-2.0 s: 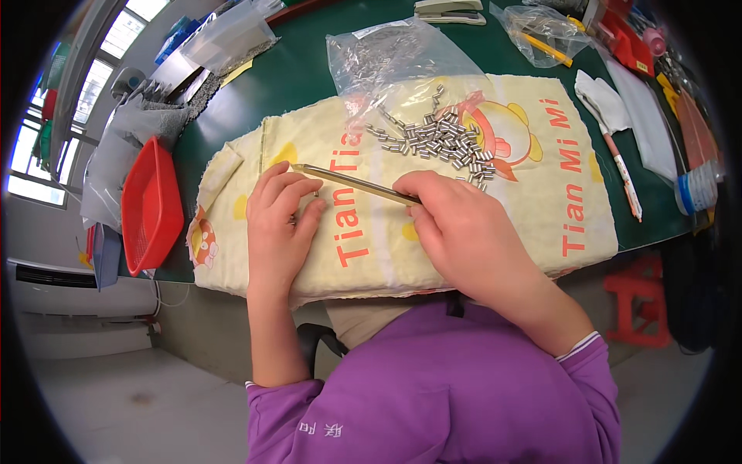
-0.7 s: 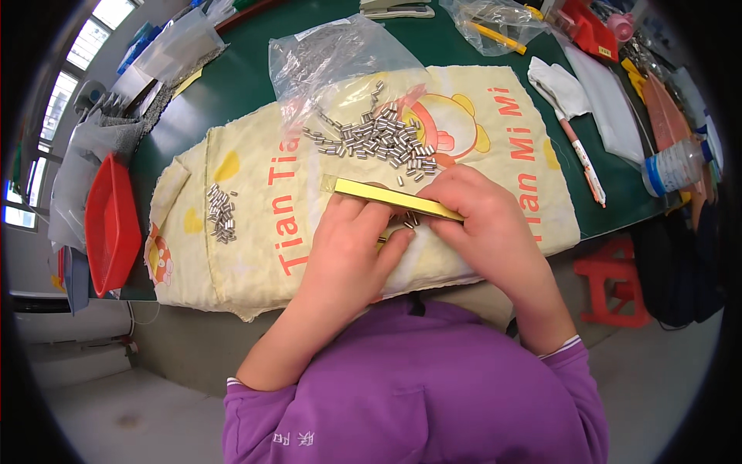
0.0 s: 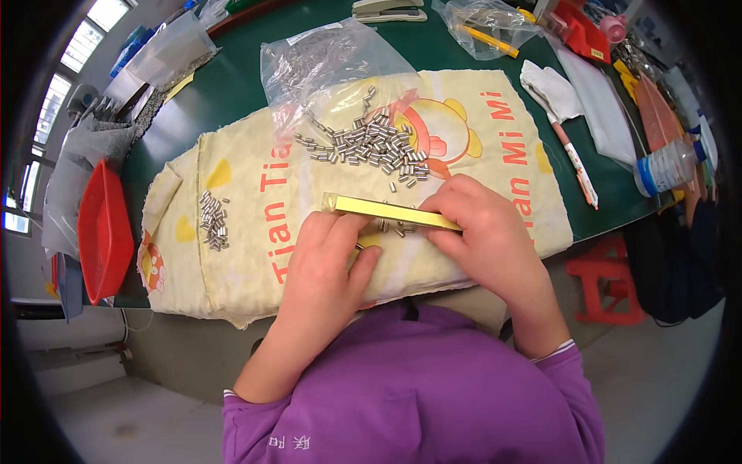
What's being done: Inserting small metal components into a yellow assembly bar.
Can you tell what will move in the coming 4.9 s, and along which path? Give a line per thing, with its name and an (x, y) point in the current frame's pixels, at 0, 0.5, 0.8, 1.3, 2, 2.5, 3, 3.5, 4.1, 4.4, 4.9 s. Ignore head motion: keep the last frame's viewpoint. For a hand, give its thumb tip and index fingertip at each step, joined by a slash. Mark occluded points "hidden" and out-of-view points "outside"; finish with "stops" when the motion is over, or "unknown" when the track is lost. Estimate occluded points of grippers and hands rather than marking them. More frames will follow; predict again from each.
yellow assembly bar: (394, 212) (402, 210) (380, 225) (367, 209) (388, 224) (382, 230) (371, 245) (344, 258) (391, 218) (370, 204) (398, 213)
batch of small metal cylinders: (395, 227) (401, 228) (394, 240) (390, 239) (400, 238) (401, 240) (392, 242) (382, 243) (389, 242) stops
left hand: (370, 251)/(366, 222) (383, 242)/(388, 215) (386, 247)/(383, 232) (381, 255)/(373, 208) (378, 245)/(384, 229) (374, 257)/(384, 242) (376, 255)/(374, 208) (366, 261)/(353, 199) (381, 265)/(368, 208) (386, 261)/(369, 211) (376, 264)/(360, 196)
right hand: (430, 232)/(426, 212) (430, 231)/(427, 212) (412, 243)/(409, 226) (415, 221)/(396, 206) (432, 234)/(419, 219) (426, 235)/(408, 217) (408, 248)/(393, 227) (384, 260)/(370, 233) (428, 232)/(414, 207) (416, 220)/(395, 199) (439, 229)/(431, 217)

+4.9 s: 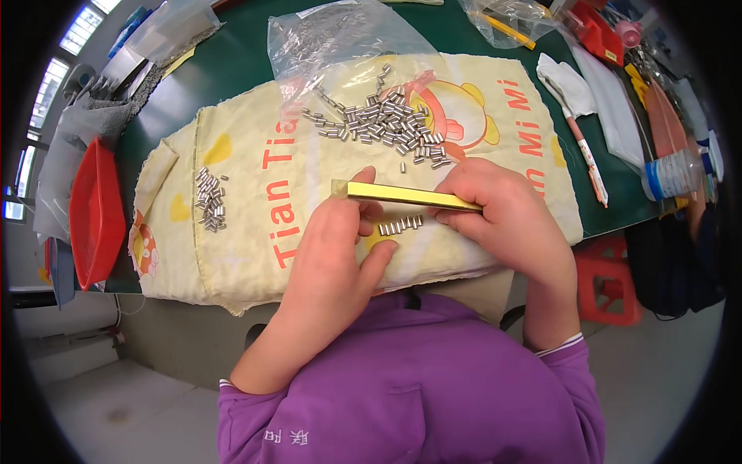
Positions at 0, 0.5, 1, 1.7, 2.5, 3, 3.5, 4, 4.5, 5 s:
yellow assembly bar: (409, 196) (415, 189) (405, 220) (407, 240) (404, 228) (403, 236) (404, 231) (405, 229) (406, 229) (404, 242)
batch of small metal cylinders: (400, 226) (400, 226) (405, 230) (405, 235) (402, 223) (401, 231) (401, 226) (400, 220) (401, 220) (403, 243)
left hand: (384, 249)/(372, 175) (402, 248)/(403, 203) (369, 245)/(367, 214) (354, 257)/(348, 244) (362, 232)/(361, 227) (364, 242)/(363, 237) (363, 235)/(362, 230) (359, 231)/(358, 226) (359, 232)/(358, 227) (360, 259)/(364, 253)
right hand: (452, 215)/(444, 202) (446, 213)/(440, 188) (438, 234)/(433, 207) (454, 242)/(460, 226) (442, 221)/(444, 219) (442, 233)/(443, 228) (441, 228)/(442, 221) (441, 220)/(441, 216) (442, 220)/(440, 216) (445, 255)/(446, 251)

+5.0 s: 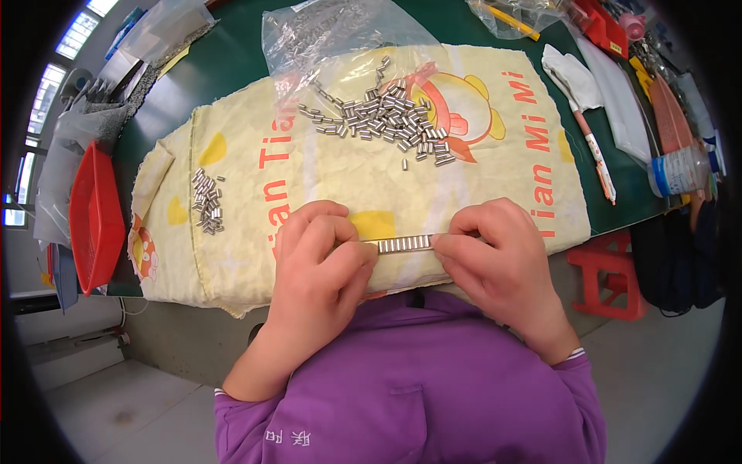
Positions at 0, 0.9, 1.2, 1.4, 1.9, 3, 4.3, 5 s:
yellow assembly bar: (406, 242) (407, 260) (407, 257) (407, 248) (406, 245) (273, 200) (380, 177) (384, 199)
batch of small metal cylinders: (405, 244) (406, 268) (407, 265) (407, 253) (406, 249) (215, 216) hidden hidden
left hand: (361, 260)/(365, 255) (362, 269)/(367, 264) (367, 268)/(369, 260) (361, 255)/(366, 245) (360, 252)/(365, 242) (218, 207)/(223, 195) (383, 231)/(369, 187) (377, 236)/(373, 210)
right hand: (448, 255)/(449, 251) (442, 268)/(446, 260) (443, 267)/(448, 258) (443, 250)/(450, 244) (441, 247)/(449, 238) (323, 226)/(307, 204) (424, 211)/(411, 185) (426, 224)/(419, 201)

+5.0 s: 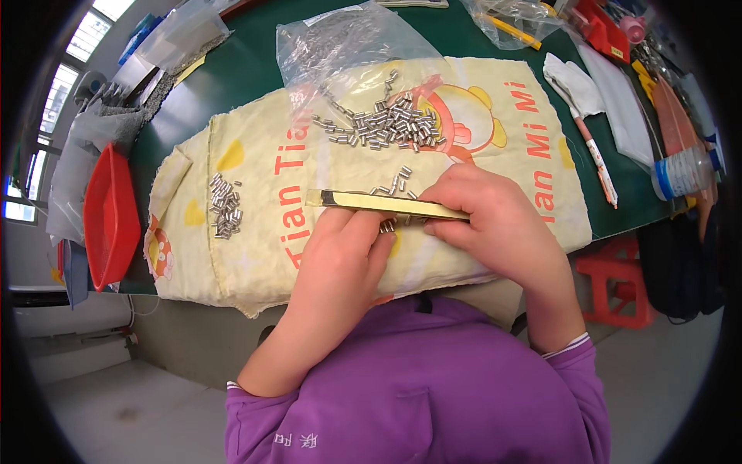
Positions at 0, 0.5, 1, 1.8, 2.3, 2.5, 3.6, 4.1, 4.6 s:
yellow assembly bar: (392, 204) (390, 203) (384, 212) (369, 210) (362, 211) (358, 206) (393, 179) (383, 196) (376, 200)
left hand: (385, 240)/(382, 215) (403, 238)/(404, 197) (383, 241)/(389, 196) (399, 248)/(386, 200) (395, 239)/(382, 198) (393, 240)/(373, 192) (386, 246)/(379, 207) (384, 243)/(385, 219) (387, 232)/(387, 171)
right hand: (432, 228)/(425, 207) (439, 224)/(422, 203) (443, 222)/(417, 205) (432, 220)/(407, 204) (423, 224)/(402, 205) (422, 223)/(398, 205) (448, 214)/(423, 185) (445, 221)/(420, 193) (439, 224)/(414, 199)

